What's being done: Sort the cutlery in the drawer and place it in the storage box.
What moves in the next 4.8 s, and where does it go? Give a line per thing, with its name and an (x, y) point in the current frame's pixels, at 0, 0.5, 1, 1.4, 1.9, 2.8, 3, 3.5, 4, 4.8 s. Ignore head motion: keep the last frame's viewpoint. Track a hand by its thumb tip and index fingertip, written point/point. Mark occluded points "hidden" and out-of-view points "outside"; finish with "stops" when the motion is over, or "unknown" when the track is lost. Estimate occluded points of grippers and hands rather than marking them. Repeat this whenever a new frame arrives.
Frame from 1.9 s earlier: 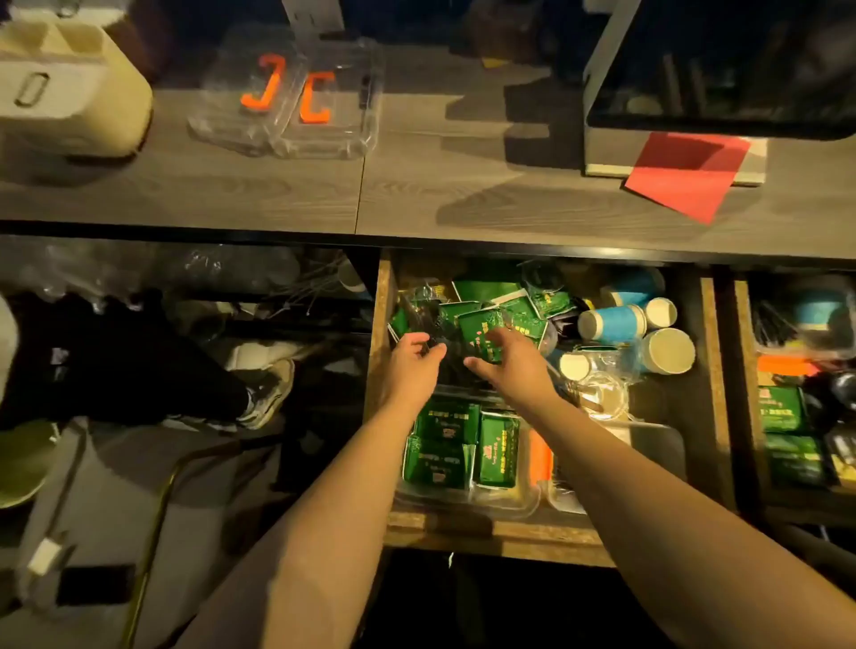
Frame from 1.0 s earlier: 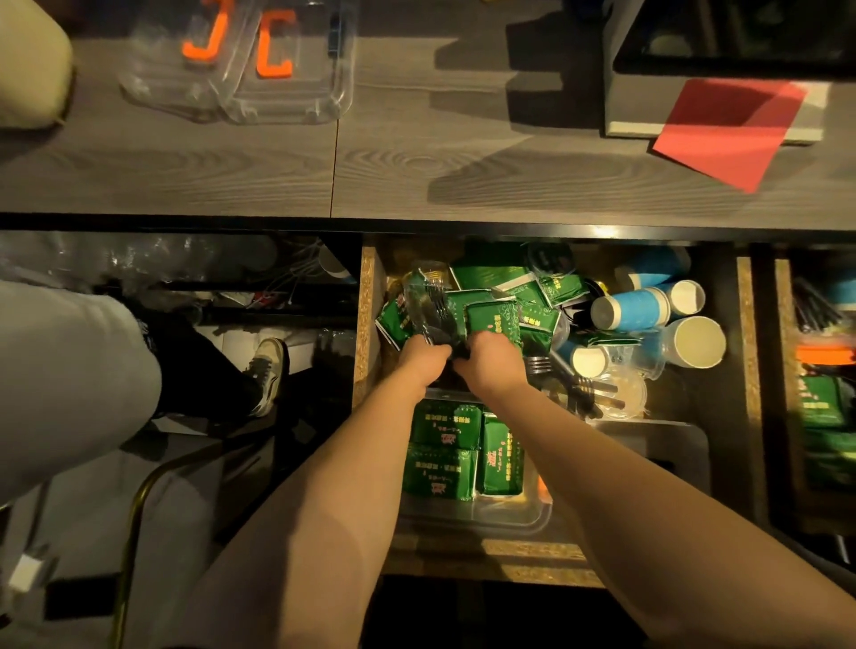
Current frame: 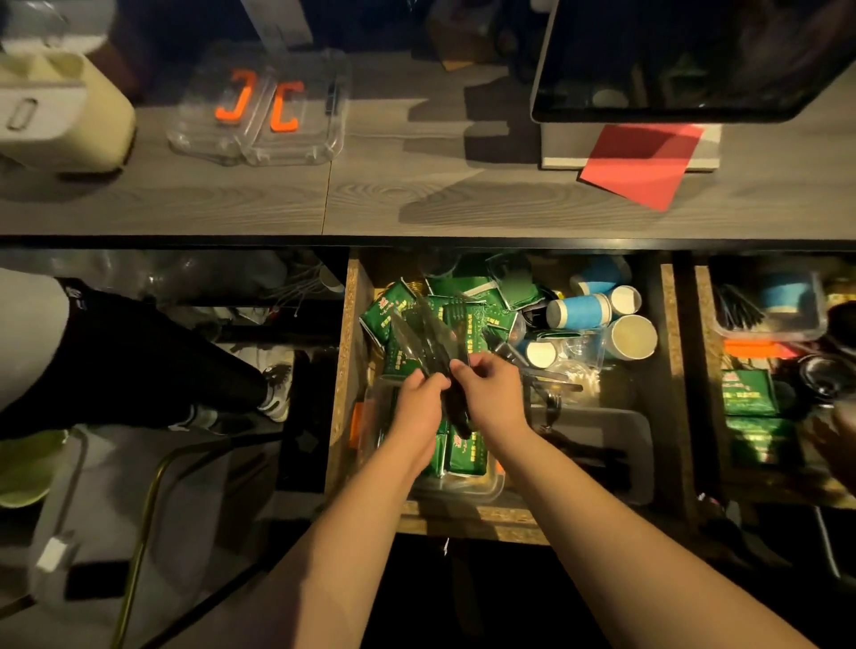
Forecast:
large bunch of metal forks and knives: (439, 359) (487, 368) (495, 377) (482, 383) (456, 389) (445, 352) (448, 355) (463, 372) (505, 376) (478, 353)
few dark metal utensils: hidden hidden hidden hidden hidden (513, 360) (516, 361) (565, 342) (562, 392) (539, 356)
left hand: (449, 386)/(431, 370) (496, 382)/(460, 375) (502, 400)/(511, 382) (491, 382)/(501, 395) (489, 394)/(476, 392) (466, 368)/(464, 372) (469, 371)/(468, 373) (489, 388)/(485, 401) (548, 372)/(535, 397) (521, 361)/(500, 374)
right hand: (456, 362)/(458, 382) (503, 378)/(507, 408) (515, 364)/(511, 386) (516, 375)/(492, 392) (482, 404)/(471, 403) (515, 392)/(526, 376) (524, 382)/(527, 377) (561, 363)/(562, 368) (549, 387)/(530, 392) (537, 372)/(514, 386)

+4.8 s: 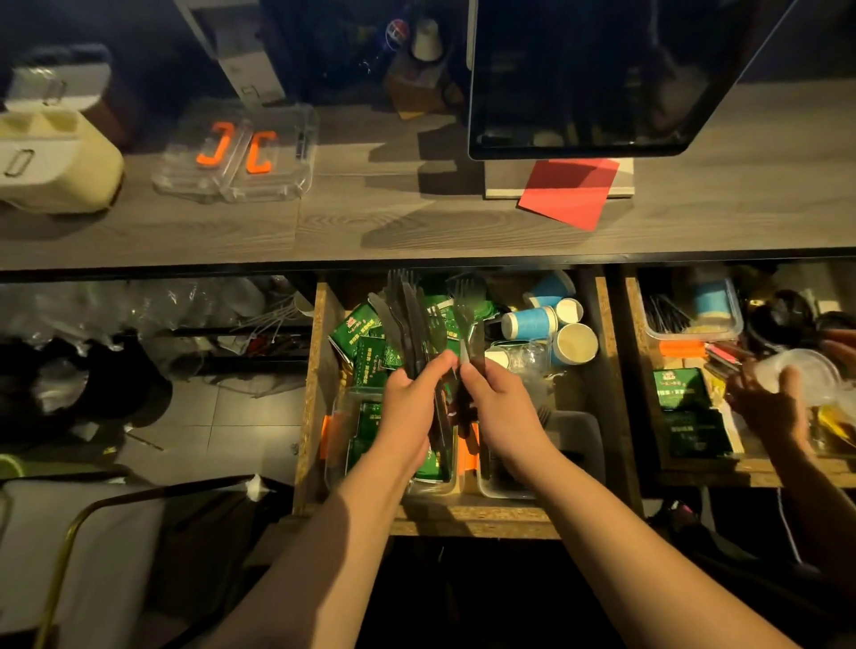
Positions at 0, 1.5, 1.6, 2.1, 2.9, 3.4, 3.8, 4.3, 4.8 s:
large bunch of metal forks and knives: (419, 351) (443, 366) (449, 367) (449, 370) (467, 392) (452, 392) (429, 398) (420, 405) (420, 402)
few dark metal utensils: (467, 348) (477, 396) (482, 378) hidden hidden hidden hidden hidden hidden
metal fork: hidden hidden hidden hidden (556, 428) (539, 428) (507, 423) (505, 383) (535, 365)
left hand: (453, 355)/(439, 369) (465, 384)/(462, 389) (472, 375)/(476, 390) (477, 413)/(474, 405) (508, 395)/(516, 419) (479, 390)/(472, 432) (454, 393)/(445, 428) (445, 402)/(438, 443) (445, 398)/(443, 439)
right hand: (465, 362)/(448, 375) (497, 337)/(465, 359) (485, 334)/(468, 365) (454, 349)/(440, 375) (488, 462)/(488, 463) (527, 437)/(534, 442) (508, 430)/(507, 427) (493, 391)/(499, 385) (521, 376)/(523, 383)

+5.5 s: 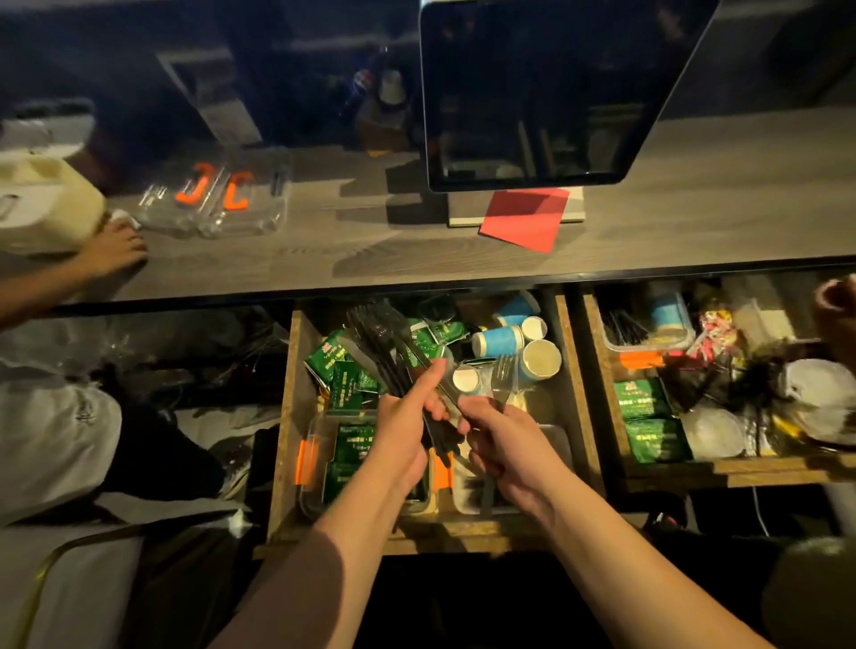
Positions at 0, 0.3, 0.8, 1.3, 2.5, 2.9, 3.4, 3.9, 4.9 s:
large bunch of metal forks and knives: (403, 375) (403, 365) (415, 380) (389, 388) (391, 412) (396, 404) (408, 387) (420, 394) (505, 469)
metal fork: (495, 422) (505, 398) (448, 362) hidden hidden hidden hidden hidden hidden
metal table knife: hidden hidden hidden hidden (484, 424) (491, 388) (441, 389) hidden hidden
left hand: (450, 367)/(441, 401) (445, 376)/(439, 390) (460, 379)/(464, 384) (429, 387)/(425, 401) (418, 416)/(414, 443) (426, 406)/(428, 419) (436, 378)/(436, 390) (455, 384)/(450, 406) (484, 481)/(480, 446)
right hand: (458, 401)/(453, 407) (496, 382)/(467, 389) (441, 359)/(440, 365) (499, 368)/(491, 380) (481, 426)/(480, 428) (511, 401)/(511, 399) (449, 409)/(443, 414) (418, 468)/(416, 432) (535, 490)/(530, 482)

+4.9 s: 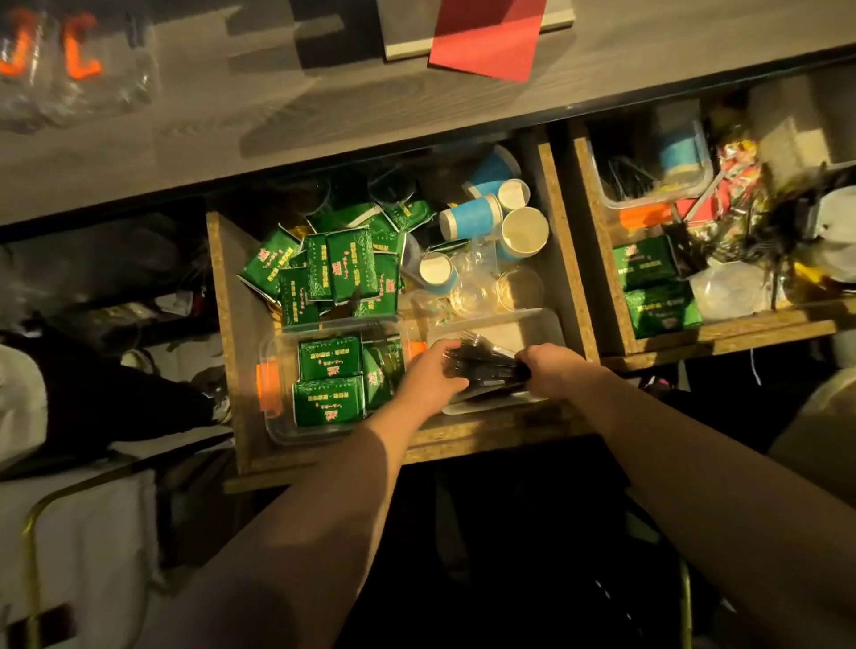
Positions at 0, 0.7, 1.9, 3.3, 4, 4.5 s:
large bunch of metal forks and knives: (488, 368) (467, 367) stops
small bunch of metal knives and forks: hidden hidden hidden (268, 290) (274, 322) (241, 277)
left hand: (467, 383)/(459, 345) (372, 307)/(371, 295) (363, 308)/(354, 297) (252, 230)/(278, 235) (243, 215)/(306, 254) (262, 258)/(282, 288)
right hand: (525, 383)/(519, 375) (426, 315)/(433, 303) (411, 322)/(413, 323) (363, 209)/(359, 212) (259, 271)/(275, 255) (280, 355)/(284, 373)

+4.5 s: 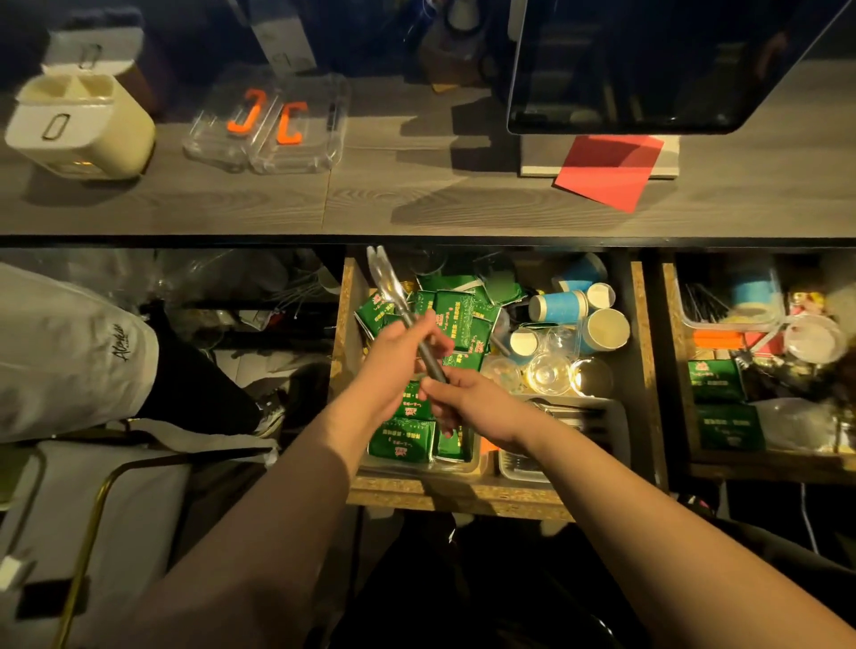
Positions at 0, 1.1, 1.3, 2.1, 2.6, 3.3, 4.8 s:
small bunch of metal knives and forks: (411, 321) (366, 366) (369, 366) (450, 352) (438, 331) (435, 316) (467, 342)
left hand: (431, 311)/(440, 336) (389, 388)/(398, 405) (391, 390)/(405, 403) (464, 362)/(463, 397) (445, 361)/(437, 385) (443, 355)/(441, 372) (467, 359)/(474, 397)
right hand: (421, 387)/(422, 403) (449, 413)/(448, 417) (439, 390)/(435, 402) (456, 345)/(462, 362) (512, 374)/(513, 380) (495, 386)/(495, 391) (475, 305)/(480, 296)

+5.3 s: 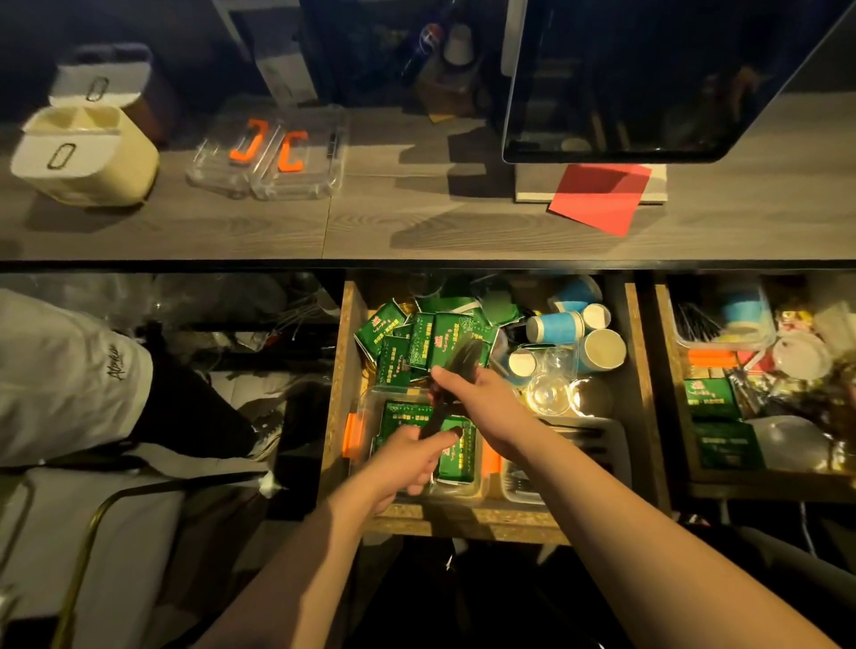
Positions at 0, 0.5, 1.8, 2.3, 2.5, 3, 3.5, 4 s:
small bunch of metal knives and forks: (452, 385) (464, 387) (576, 458) (539, 434) stops
metal table knife: hidden hidden hidden (500, 349) (499, 344) (483, 339) (461, 336) (447, 352)
left hand: (457, 434)/(440, 453) (460, 433)/(460, 444) (519, 435)/(523, 428) (438, 365)/(437, 360) (422, 358)/(410, 338) (416, 349)/(404, 335) (455, 350)/(466, 353) (445, 365)/(455, 365)
right hand: (433, 369)/(429, 386) (432, 407)/(432, 416) (581, 450)/(583, 432) (503, 365)/(502, 362) (500, 366)/(501, 367) (488, 358)/(493, 366) (447, 371)/(450, 386) (473, 382)/(470, 391)

